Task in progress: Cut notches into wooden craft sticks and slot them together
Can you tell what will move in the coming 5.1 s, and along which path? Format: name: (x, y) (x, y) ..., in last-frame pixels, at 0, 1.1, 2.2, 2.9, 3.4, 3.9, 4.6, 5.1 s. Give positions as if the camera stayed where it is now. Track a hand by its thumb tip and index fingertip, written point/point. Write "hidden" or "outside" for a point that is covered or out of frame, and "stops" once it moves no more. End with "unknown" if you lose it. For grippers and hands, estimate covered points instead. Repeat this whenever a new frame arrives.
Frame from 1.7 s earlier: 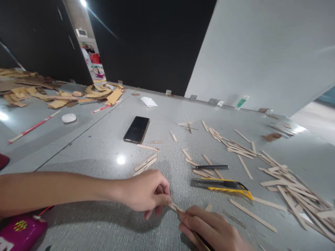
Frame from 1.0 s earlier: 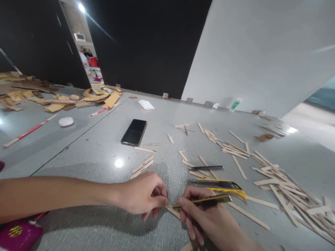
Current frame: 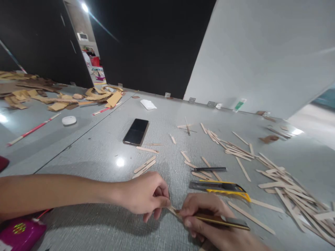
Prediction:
slim yellow craft knife: (216, 220) (211, 216) (216, 219) (210, 214) (212, 222) (213, 231) (203, 228) (208, 226)
notched wooden craft stick: (173, 211) (173, 209) (174, 207) (174, 208) (173, 205) (173, 203) (173, 205) (175, 205)
right hand: (188, 218)/(187, 216) (193, 215)/(178, 208) (185, 204)/(185, 225) (182, 200)/(181, 217) unknown

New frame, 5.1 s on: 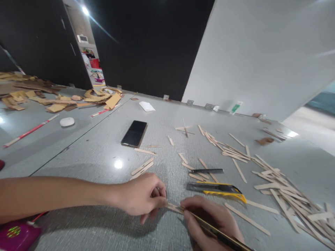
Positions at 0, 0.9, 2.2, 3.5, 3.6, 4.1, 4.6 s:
slim yellow craft knife: (205, 227) (213, 224) (210, 230) (213, 233) (213, 233) (210, 238) (208, 227)
left hand: (170, 206)/(161, 209) (170, 204)/(163, 210) (170, 206)/(162, 209) (169, 205)/(161, 210) (168, 206)/(160, 212) stops

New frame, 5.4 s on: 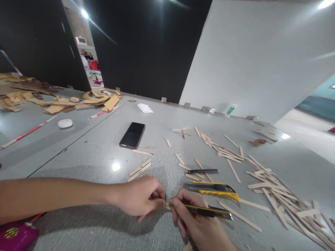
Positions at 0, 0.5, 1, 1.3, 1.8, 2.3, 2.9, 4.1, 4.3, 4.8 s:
slim yellow craft knife: (202, 211) (212, 217) (201, 216) (197, 220) (201, 220) (196, 221) (195, 222) (199, 222) stops
notched wooden craft stick: (168, 206) (170, 205) (173, 195) (171, 199) (171, 197) (169, 202) (169, 202) (174, 200) (174, 202) (175, 204)
left hand: (164, 206)/(157, 213) (169, 204)/(160, 210) (171, 193)/(169, 202) (173, 202)/(165, 202) (165, 198)/(168, 202) (165, 208)/(164, 206) (164, 208)/(163, 206) (163, 199)/(169, 204) stops
right hand: (173, 195)/(177, 219) (179, 191)/(178, 207) (180, 193)/(182, 211) (178, 198)/(178, 214) (179, 193)/(181, 212) (176, 199)/(177, 216) (177, 199)/(178, 217) (179, 195)/(183, 219) (178, 196)/(183, 220) (178, 195)/(183, 222)

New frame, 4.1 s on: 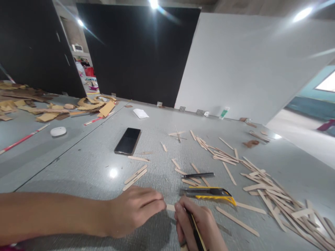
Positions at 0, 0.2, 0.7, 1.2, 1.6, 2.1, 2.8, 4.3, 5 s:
notched wooden craft stick: (169, 207) (169, 209) (171, 210) (171, 205) (173, 204) (173, 206) (171, 208) (170, 202) (171, 201)
left hand: (157, 207)/(164, 211) (158, 211)/(164, 212) (157, 209)/(162, 210) (157, 203)/(162, 210) (158, 207)/(169, 204) (162, 216)/(167, 206) (161, 215)/(163, 206) (163, 202)/(167, 206) (163, 201)/(165, 199)
right hand: (175, 201)/(180, 227) (174, 202)/(179, 228) (173, 202)/(179, 230) (177, 196)/(178, 223) (179, 197)/(179, 221) (176, 198)/(179, 226) (173, 200)/(177, 227) (172, 200)/(170, 212) (172, 199)/(172, 213)

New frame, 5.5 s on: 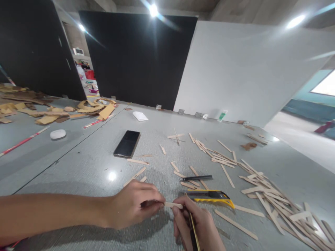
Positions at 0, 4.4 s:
slim yellow craft knife: (193, 231) (183, 232)
notched wooden craft stick: (171, 205) (166, 215)
left hand: (162, 204)/(164, 207) (174, 223)/(161, 237)
right hand: (170, 201)/(172, 218) (184, 238)/(168, 209)

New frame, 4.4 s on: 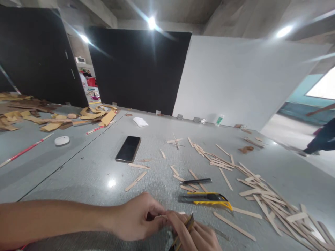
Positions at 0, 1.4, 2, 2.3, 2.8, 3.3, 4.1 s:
left hand: (174, 223)/(162, 239) (173, 224)/(161, 239) (173, 214)/(171, 235) (170, 215)/(172, 232) (172, 222)/(166, 243) (170, 209)/(169, 228) (172, 211)/(166, 234)
right hand: (184, 239)/(168, 211) (184, 227)/(168, 214) (176, 220)/(166, 213) (175, 218)/(166, 211) (183, 233)/(167, 217) (180, 214)/(172, 207) (185, 224)/(169, 213)

